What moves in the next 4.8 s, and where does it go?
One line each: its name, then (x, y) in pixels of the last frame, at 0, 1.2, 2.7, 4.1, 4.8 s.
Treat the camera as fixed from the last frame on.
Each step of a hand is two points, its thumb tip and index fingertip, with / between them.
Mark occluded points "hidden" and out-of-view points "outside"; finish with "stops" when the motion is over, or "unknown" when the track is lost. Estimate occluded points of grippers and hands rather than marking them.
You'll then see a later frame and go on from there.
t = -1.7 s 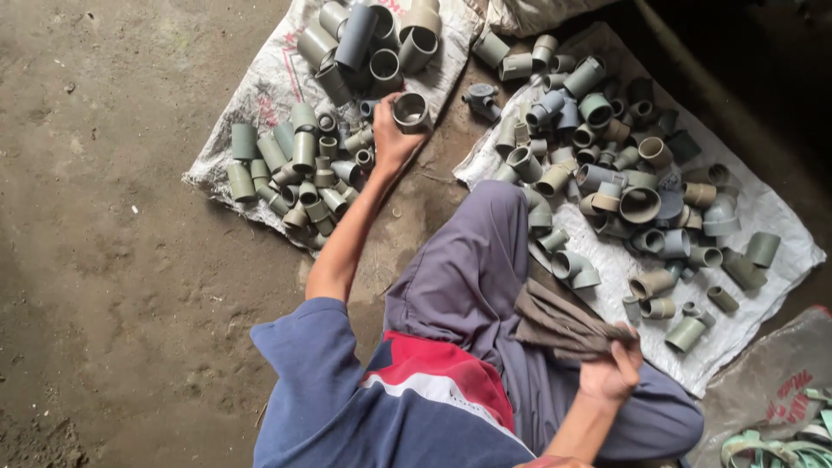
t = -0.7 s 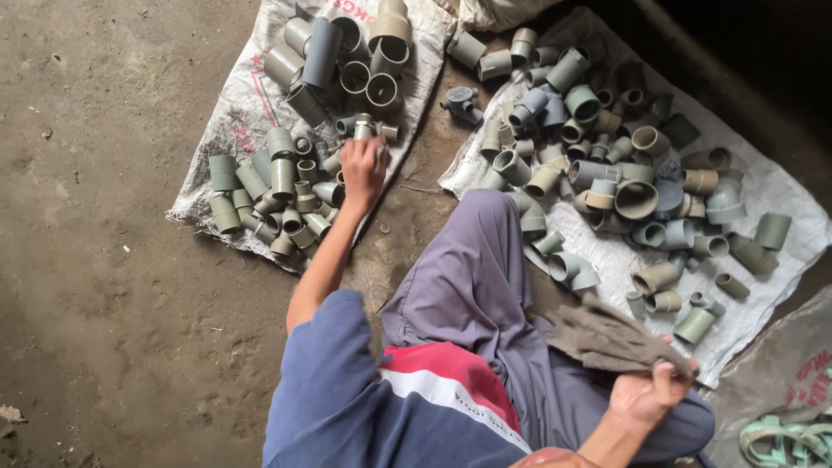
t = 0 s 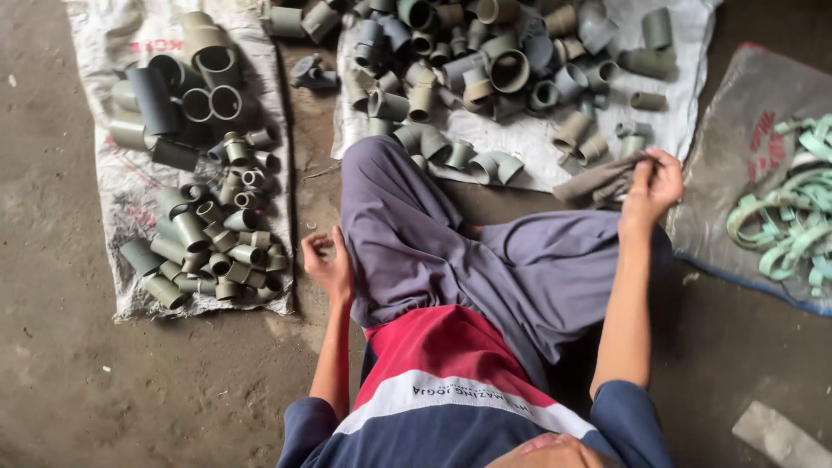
brown cloth rag: (601, 182) (595, 177) (587, 170) (513, 243) (505, 244)
wide blue-grey PVC coupling: (569, 82) (569, 82) (530, 85) (495, 191) (488, 199)
left hand: (334, 230)/(326, 238) (523, 174)/(524, 151) (540, 82)/(527, 63) (500, 197)/(489, 167) (509, 214)/(487, 183)
right hand: (649, 161)/(651, 151) (603, 171)/(602, 165) (599, 168)/(600, 160) (529, 207)/(533, 205) (526, 211)/(529, 204)

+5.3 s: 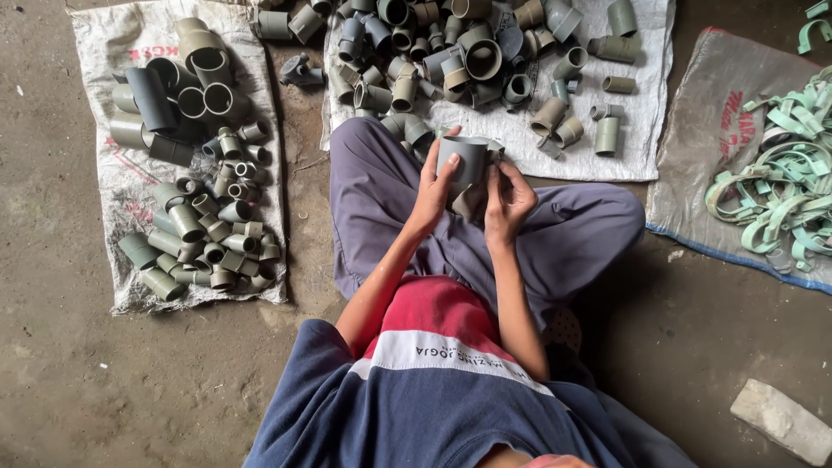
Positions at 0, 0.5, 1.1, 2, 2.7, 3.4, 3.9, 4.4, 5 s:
brown cloth rag: (471, 200) (477, 198) (475, 202) (472, 207) (477, 209) (478, 216) (484, 211) (477, 207) (497, 190)
wide blue-grey PVC coupling: (462, 160) (467, 163) (471, 164) (474, 167) (476, 172) (483, 184) (472, 174) (474, 167) (483, 153)
left hand: (461, 155)/(459, 130) (472, 165)/(459, 151) (469, 155)/(462, 140) (458, 152)/(467, 136) (460, 168)/(465, 163) (468, 177)/(474, 164) (491, 192)/(459, 146) (466, 164)/(466, 143) (482, 163)/(467, 148)
right hand: (492, 166)/(491, 163) (494, 159)/(500, 157) (500, 164)/(502, 162) (505, 166)/(503, 162) (510, 166)/(510, 162) (513, 169)/(512, 163) (502, 171)/(501, 167) (504, 172)/(504, 167) (518, 150)/(520, 148)

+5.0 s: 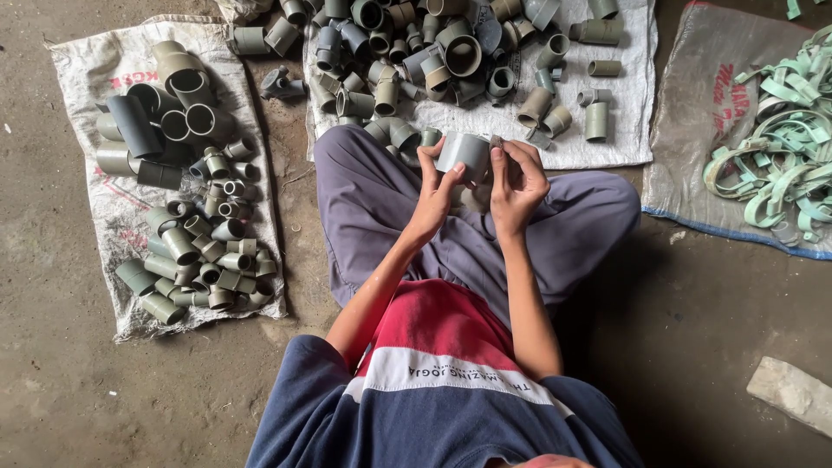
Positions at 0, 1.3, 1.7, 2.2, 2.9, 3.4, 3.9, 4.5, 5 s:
wide blue-grey PVC coupling: (463, 155) (463, 132) (463, 139) (455, 144) (460, 146) stops
left hand: (462, 165)/(447, 150) (441, 118)/(452, 115) (448, 135)/(473, 138) (476, 150)/(441, 129) (476, 146)/(456, 131) (469, 152)/(456, 143) (458, 145)/(470, 149) (450, 146)/(438, 137) (473, 160)/(437, 134)
right hand: (497, 149)/(499, 146) (487, 135)/(490, 131) (483, 141)/(481, 135) (483, 135)/(482, 128) (488, 136)/(488, 131) (489, 140)/(489, 136) (494, 140)/(492, 136) (480, 152)/(481, 148) (489, 145)/(488, 140)

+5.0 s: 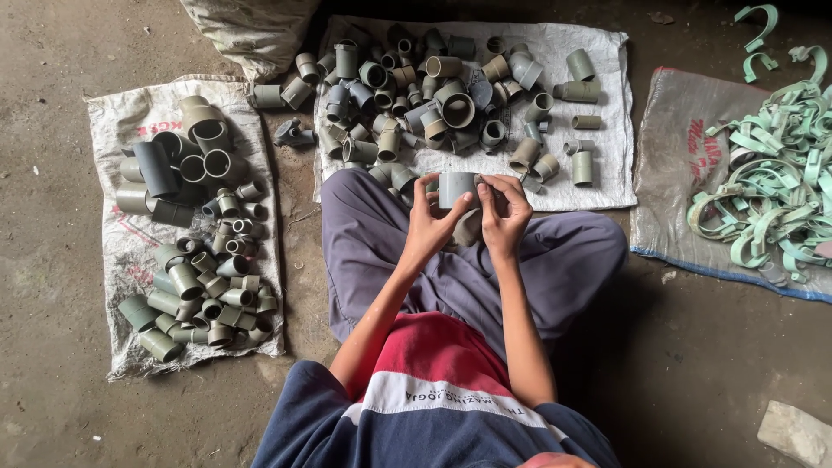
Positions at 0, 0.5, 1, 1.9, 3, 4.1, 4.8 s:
brown cloth rag: (468, 227) (467, 234) (464, 237) (471, 231) (469, 237) (471, 245) (466, 235)
left hand: (468, 196)/(436, 175) (439, 189)/(443, 188) (437, 191)/(449, 191) (457, 195)/(451, 191) (463, 205)/(457, 205) (446, 197)/(453, 206) (456, 202)/(445, 181)
right hand: (482, 183)/(481, 179) (479, 193)/(480, 189) (469, 199)/(467, 194) (485, 192)/(484, 189) (489, 192)/(487, 188) (487, 194)/(487, 193) (485, 198)/(485, 194)

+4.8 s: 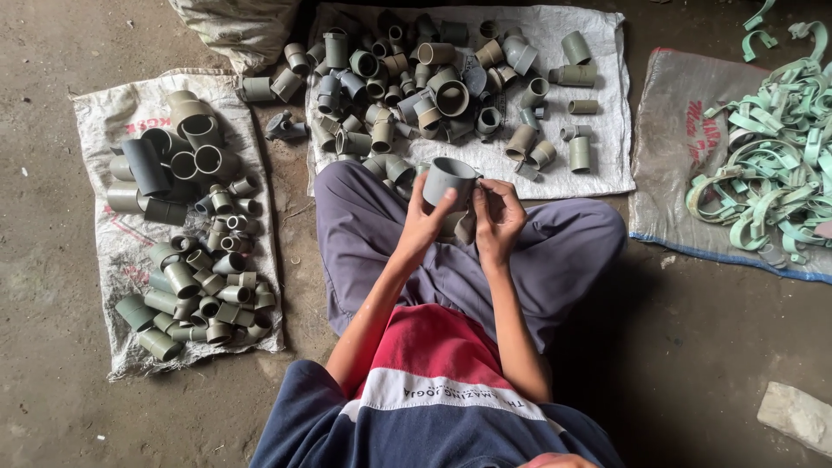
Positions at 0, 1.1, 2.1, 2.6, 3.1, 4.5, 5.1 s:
wide blue-grey PVC coupling: (449, 183) (456, 193) (464, 188) (470, 189) (476, 184) (475, 184) (482, 185)
left hand: (449, 192)/(438, 171) (461, 194)/(413, 157) (473, 201)/(437, 153) (476, 186)/(467, 158) (477, 189)/(466, 166) (479, 200)/(458, 165) (485, 206)/(446, 164)
right hand: (478, 188)/(478, 183) (458, 210)/(453, 216) (463, 215)/(457, 217) (471, 215)/(468, 215) (476, 208)/(471, 214) (473, 205)/(468, 201) (480, 207)/(479, 213)

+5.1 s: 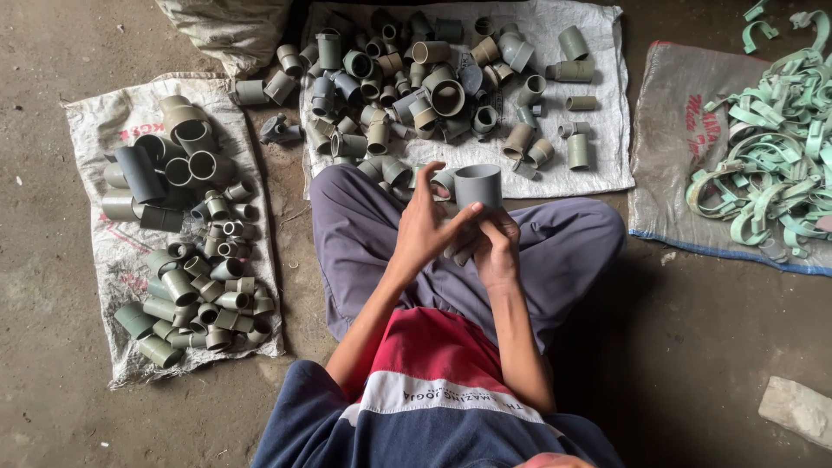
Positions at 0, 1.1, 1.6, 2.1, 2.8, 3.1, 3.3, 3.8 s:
brown cloth rag: (465, 242) (443, 248) (459, 244) (463, 240) (456, 237) (462, 244) (448, 246) (455, 244)
wide blue-grey PVC coupling: (478, 189) (469, 189) (471, 190) (475, 194) (473, 195) (471, 194) (466, 196) (462, 197)
left hand: (482, 211)/(442, 168) (468, 210)/(445, 160) (475, 204)/(447, 182) (479, 221)/(446, 173) (462, 208)/(432, 165) (476, 213)/(439, 166) (462, 221)/(434, 165) (476, 214)/(437, 168)
right hand: (478, 211)/(476, 217) (465, 216)/(465, 204) (463, 221)/(460, 215) (469, 214)/(468, 221) (468, 219)/(469, 207) (464, 220)/(459, 221) (460, 222)/(462, 203) (464, 219)/(459, 229)

